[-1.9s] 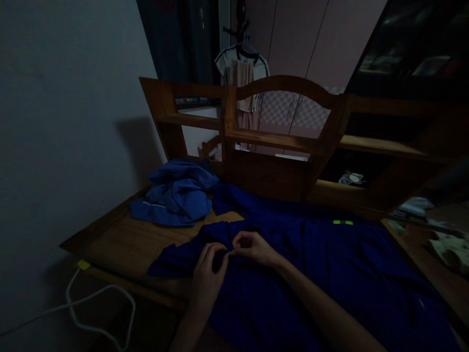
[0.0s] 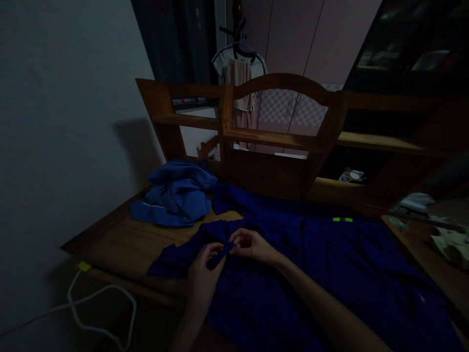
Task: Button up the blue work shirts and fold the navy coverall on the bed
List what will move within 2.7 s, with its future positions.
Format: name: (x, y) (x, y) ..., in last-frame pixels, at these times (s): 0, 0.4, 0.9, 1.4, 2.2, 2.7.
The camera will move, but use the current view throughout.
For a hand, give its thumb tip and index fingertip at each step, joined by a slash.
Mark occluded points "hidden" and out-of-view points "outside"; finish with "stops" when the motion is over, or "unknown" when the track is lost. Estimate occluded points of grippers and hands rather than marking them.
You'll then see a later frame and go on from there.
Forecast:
navy work jacket with neon reflective stripes: (300, 267) (300, 268) (300, 267) (300, 266) (289, 269) (282, 284)
left hand: (225, 253)/(223, 248) (225, 254)/(223, 249) (224, 251)/(221, 247) (220, 249)/(222, 243) (177, 249)/(176, 253) (175, 253)/(170, 277)
right hand: (233, 255)/(230, 243) (234, 253)/(232, 245) (231, 252)/(233, 247) (232, 251)/(228, 248) (276, 235)/(271, 217) (313, 258)/(292, 243)

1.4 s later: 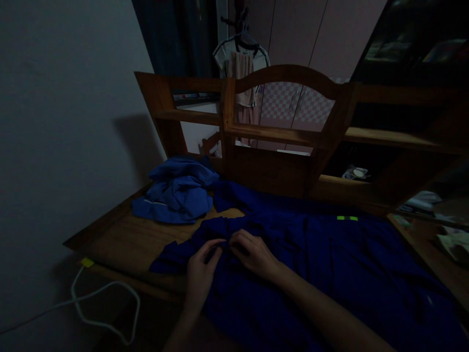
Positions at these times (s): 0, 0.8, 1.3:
navy work jacket with neon reflective stripes: (303, 266) (292, 268) (285, 284)
left hand: (222, 247)/(224, 241) (178, 247)/(178, 251) (176, 251)/(171, 275)
right hand: (234, 249)/(229, 246) (279, 233)/(274, 215) (317, 258)/(295, 242)

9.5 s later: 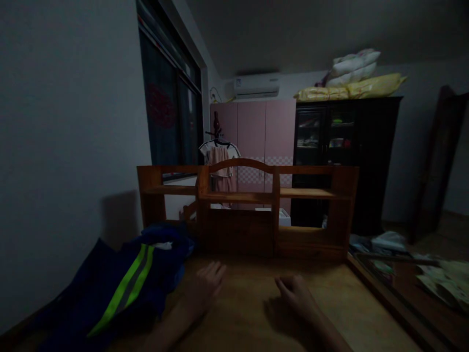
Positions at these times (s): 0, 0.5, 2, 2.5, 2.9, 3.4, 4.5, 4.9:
navy work jacket with neon reflective stripes: (114, 288) hidden (210, 299) stops
right hand: (276, 278)/(286, 295) (277, 285)/(284, 302) (278, 279)/(277, 285) (270, 284)/(272, 285) (271, 282)/(272, 287) (268, 288)/(273, 287) stops

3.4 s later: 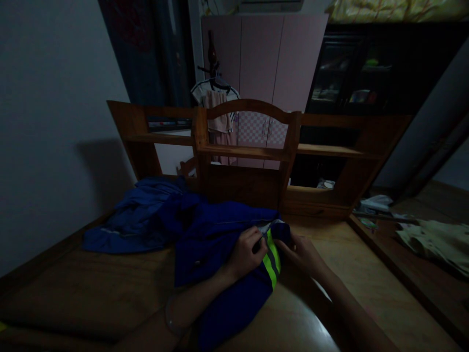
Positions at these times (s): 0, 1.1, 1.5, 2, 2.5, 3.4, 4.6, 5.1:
left hand: (265, 240)/(266, 246) (265, 245)/(269, 239) (269, 248)/(272, 243) (273, 250)/(274, 246) (269, 248)/(272, 244) (269, 250)/(271, 245) (271, 250)/(272, 253) (272, 252)/(273, 255)

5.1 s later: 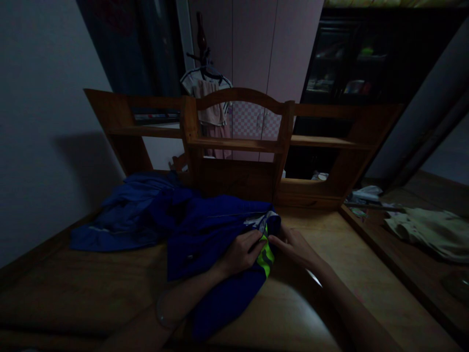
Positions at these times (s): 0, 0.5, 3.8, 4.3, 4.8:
navy work jacket with neon reflective stripes: (213, 247) (212, 247) hidden hidden (313, 118)
left hand: (265, 243)/(266, 246) (265, 242)/(266, 230) unknown

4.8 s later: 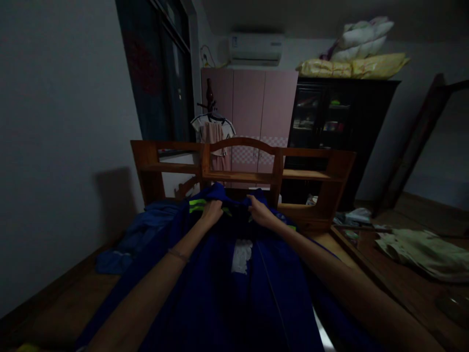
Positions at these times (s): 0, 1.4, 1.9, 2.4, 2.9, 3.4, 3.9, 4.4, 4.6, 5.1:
navy work jacket with neon reflective stripes: (234, 279) (239, 290) (241, 289) (250, 298) (245, 286) (242, 283) (243, 284) (251, 278) (251, 280) (250, 283)
left hand: (220, 210)/(223, 205) (242, 197)/(243, 204) (229, 236)/(221, 236) (251, 244)/(247, 252) (252, 234)/(253, 237) (246, 243)/(251, 231) (250, 246)/(251, 234) (247, 240)/(251, 230) (251, 245)/(257, 234) (248, 229)/(250, 222)

